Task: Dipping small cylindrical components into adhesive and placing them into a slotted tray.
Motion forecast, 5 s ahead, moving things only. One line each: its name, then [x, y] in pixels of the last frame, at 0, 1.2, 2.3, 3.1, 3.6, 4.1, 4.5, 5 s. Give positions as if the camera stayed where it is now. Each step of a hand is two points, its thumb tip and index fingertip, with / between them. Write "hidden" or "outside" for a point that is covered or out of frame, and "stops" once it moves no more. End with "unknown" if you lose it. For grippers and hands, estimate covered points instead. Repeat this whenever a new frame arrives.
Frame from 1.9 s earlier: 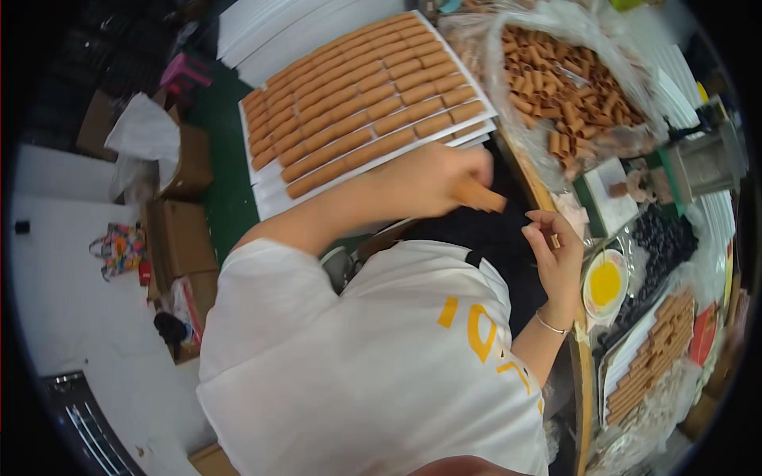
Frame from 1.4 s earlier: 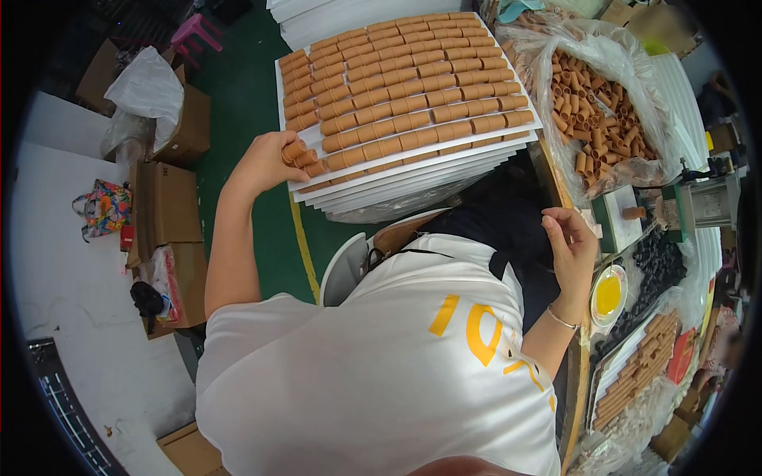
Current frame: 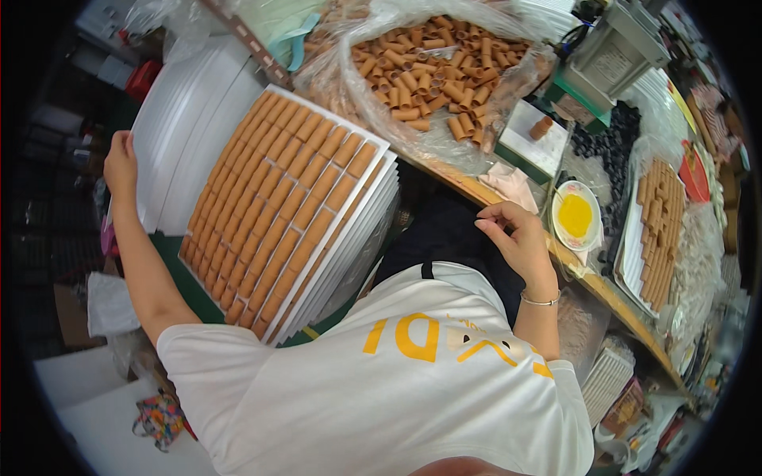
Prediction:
white slotted tray: [181, 133] [284, 214] [332, 163] stops
brown tube: hidden hidden hidden [531, 185] [557, 206] [552, 191] [545, 176] [554, 147]
black plastic insert: hidden hidden [606, 170] [574, 221] [568, 211] [561, 200] [551, 187] hidden
left hand: [129, 135]/[127, 137] [287, 258]/[271, 234] [414, 95]/[410, 77] [525, 205]/[535, 187] [549, 218]/[561, 203] [546, 200]/[551, 184] [528, 180]/[534, 167] [526, 137]/[518, 111]
right hand: [481, 225]/[485, 217] [496, 241]/[500, 232] [608, 177]/[607, 174] [573, 228]/[579, 228] [569, 226]/[582, 222] [640, 290]/[644, 299] [559, 208]/[578, 178] [539, 159]/[548, 149]

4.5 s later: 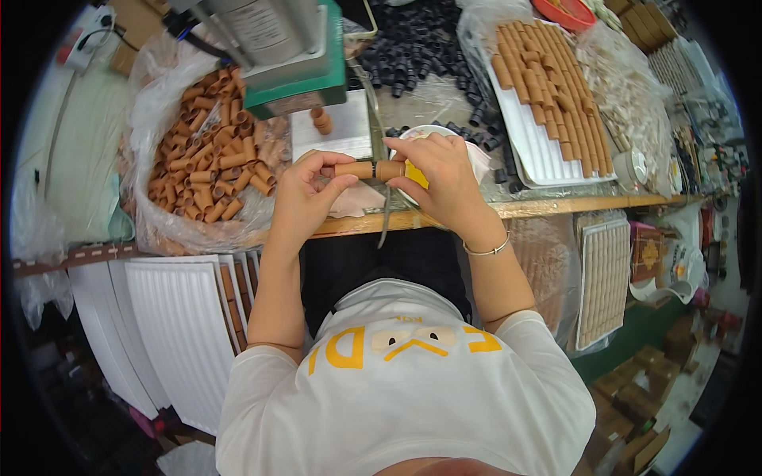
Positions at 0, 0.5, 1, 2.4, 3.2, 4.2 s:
brown tube: [321, 120] [321, 120] [327, 182] [282, 184] [363, 171] hidden
brown tube: [354, 170] [352, 123] [323, 121] stops
brown tube: hidden hidden hidden [312, 165] [370, 146] [368, 136]
black plastic insert: hidden hidden hidden [437, 173] [389, 150] hidden
left hand: [348, 180]/[347, 161] [325, 134]/[300, 115] [328, 195]/[328, 169] [308, 169]/[306, 141] [366, 150]/[373, 141] [326, 141]/[306, 121]
right hand: [396, 184]/[390, 142] [349, 146]/[352, 127] [346, 185]/[348, 144] [448, 178]/[451, 170] [524, 97]/[547, 99] [357, 160]/[361, 139]

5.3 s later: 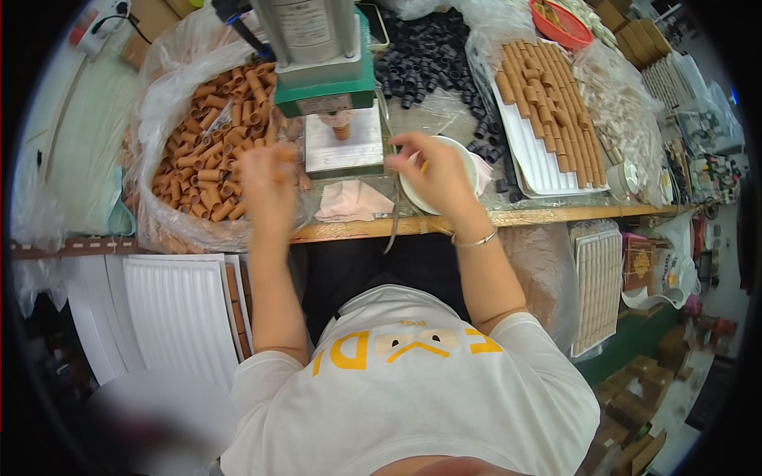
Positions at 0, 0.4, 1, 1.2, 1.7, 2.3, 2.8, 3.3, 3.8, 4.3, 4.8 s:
brown tube: hidden hidden [298, 185] [320, 198] [343, 201] [362, 197] [381, 187] [332, 177] [321, 184] [295, 162] [355, 226]
brown tube: [341, 126] [341, 126] [341, 126] [341, 126] [341, 126] [341, 126] [341, 126] [341, 126] [341, 126] [313, 138] [353, 201]
brown tube: hidden hidden [328, 164] [332, 171] [358, 168] [392, 172] [405, 156] [366, 146] [363, 158] [342, 125] [342, 125]
black plastic insert: hidden hidden hidden hidden [458, 116] [433, 178] [411, 167] [387, 160] hidden hidden hidden
left hand: [281, 174]/[282, 143] [254, 184]/[246, 167] [315, 166]/[319, 152] [311, 168]/[326, 158] [343, 168]/[354, 156] [378, 169]/[381, 162] [388, 158]/[396, 146] [358, 148]/[349, 129] [352, 161]/[337, 142] [318, 151]/[296, 139] [356, 218]/[347, 191]
right hand: [392, 161]/[397, 148] [433, 83]/[442, 84] [480, 116]/[483, 102] [473, 106]/[476, 104] [458, 116]/[462, 107] [441, 185]/[443, 181] [483, 144]/[505, 134] [539, 117]/[552, 113] [370, 180]/[372, 156] [360, 143]/[362, 113] [364, 184]/[375, 177]

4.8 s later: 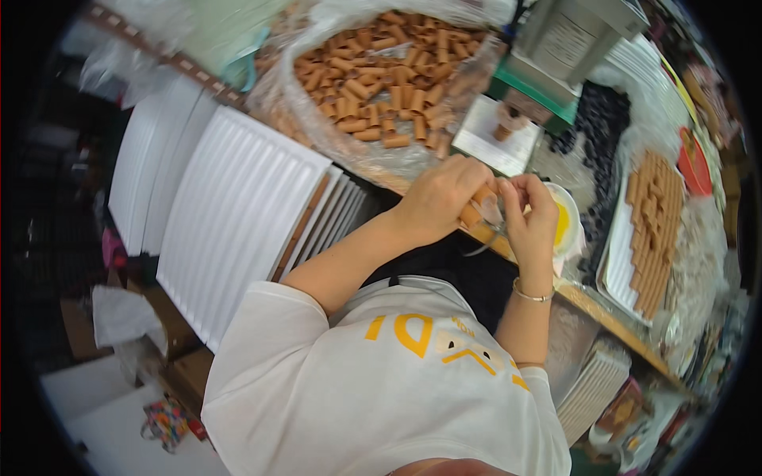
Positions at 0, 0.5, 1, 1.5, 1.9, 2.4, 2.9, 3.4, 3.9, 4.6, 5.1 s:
brown tube: [472, 215] [205, 134] [231, 135] stops
brown tube: [486, 194] [377, 156] [282, 133] [219, 122] stops
brown tube: [505, 126] [505, 126] [505, 126] [505, 126] [505, 126] [505, 126] [505, 126] [505, 126] [505, 126] [468, 109] [493, 192]
brown tube: hidden hidden hidden hidden hidden [533, 182] [540, 185] [526, 169] [517, 162] [506, 130] [507, 128]
black plastic insert: hidden hidden hidden hidden hidden [543, 219] [541, 191] [532, 183] [527, 178] hidden hidden
left hand: [474, 209]/[487, 183] [205, 132]/[203, 123] [228, 122]/[212, 120] [321, 103]/[335, 89] [394, 129]/[410, 116] [517, 170]/[527, 175] [525, 176]/[531, 176] [513, 167]/[516, 154] [508, 165]/[506, 143] [476, 122]/[473, 103] [496, 213]/[497, 176]
right hand: [496, 187]/[507, 187] [565, 200]/[562, 196] [590, 159]/[599, 151] [593, 169]/[602, 164] [603, 179]/[610, 177] [546, 228]/[551, 225] [601, 216]/[608, 216] [645, 220]/[649, 221] [550, 211]/[567, 182] [496, 142]/[506, 130] [503, 193]/[512, 189]

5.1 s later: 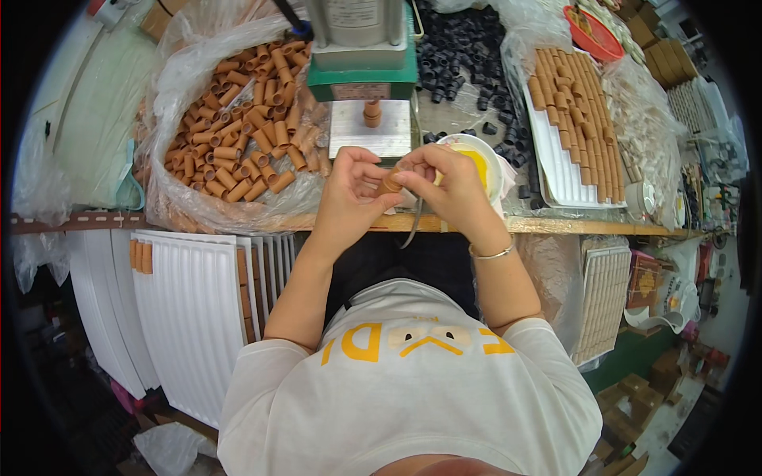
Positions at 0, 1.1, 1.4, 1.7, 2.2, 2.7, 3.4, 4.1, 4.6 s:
brown tube: [389, 183] [329, 178] [382, 181] [407, 174] [378, 159] [353, 160] [338, 153] hidden hidden
brown tube: [371, 113] [371, 113] [371, 113] [371, 113] [371, 113] [371, 113] [359, 130] [318, 165] hidden
brown tube: hidden [358, 164] [414, 166] [441, 163] [409, 143] [383, 140] [376, 113] stops
black plastic insert: hidden [466, 163] [453, 168] [455, 168] [424, 149] [402, 144] hidden hidden hidden
left hand: [403, 201]/[386, 165] [359, 178]/[352, 158] [408, 183]/[412, 156] [422, 159]/[425, 147] [401, 147]/[395, 136] [386, 146]/[367, 128] [366, 147]/[359, 130] [335, 169]/[328, 152] [275, 156]/[272, 145]
right hand: [398, 179]/[407, 169] [473, 167]/[478, 161] [459, 176]/[467, 172] [465, 183]/[477, 178] [557, 97]/[574, 107] [414, 171]/[421, 146] [398, 126]/[409, 97] [440, 141]/[450, 121] [498, 110]/[504, 98]

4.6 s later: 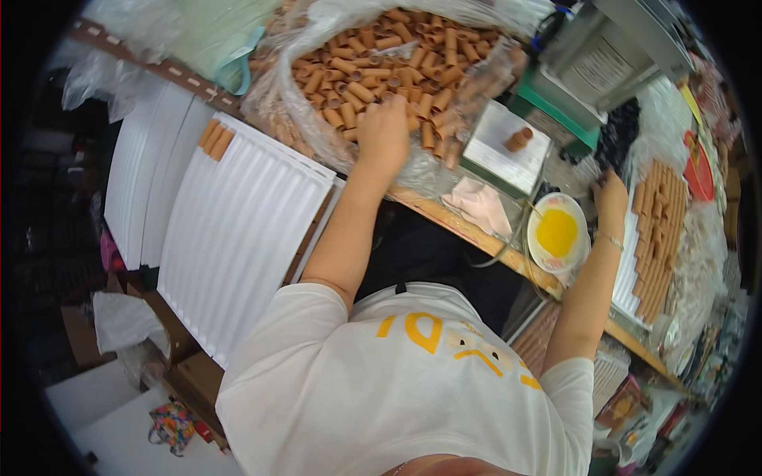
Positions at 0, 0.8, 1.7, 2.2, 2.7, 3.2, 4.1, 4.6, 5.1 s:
brown tube: hidden hidden [486, 208] [484, 192] [467, 179] [484, 137] [300, 149] [222, 166] [232, 174]
brown tube: hidden hidden [488, 188] [499, 180] [482, 164] [486, 119] hidden hidden [226, 166]
brown tube: [519, 139] [519, 139] [519, 139] [519, 139] [519, 139] [503, 129] hidden hidden hidden
brown tube: hidden hidden [527, 192] [530, 183] [532, 181] [523, 142] stops
black plastic insert: hidden hidden [552, 220] [524, 191] [531, 195] hidden hidden hidden hidden
left hand: [397, 121]/[399, 110] [389, 143]/[390, 121] [505, 179]/[510, 180] [508, 173]/[509, 171] [504, 174]/[491, 156] [496, 141]/[487, 118] [377, 204]/[379, 182] [235, 160]/[219, 150] [200, 160]/[200, 145]
right hand: [595, 184]/[604, 176] [605, 196]/[609, 201] [552, 231]/[561, 232] [635, 212]/[645, 223] [530, 223]/[555, 198] [510, 151]/[522, 142] [455, 239]/[469, 215] [446, 253]/[450, 240] [365, 222]/[359, 214]

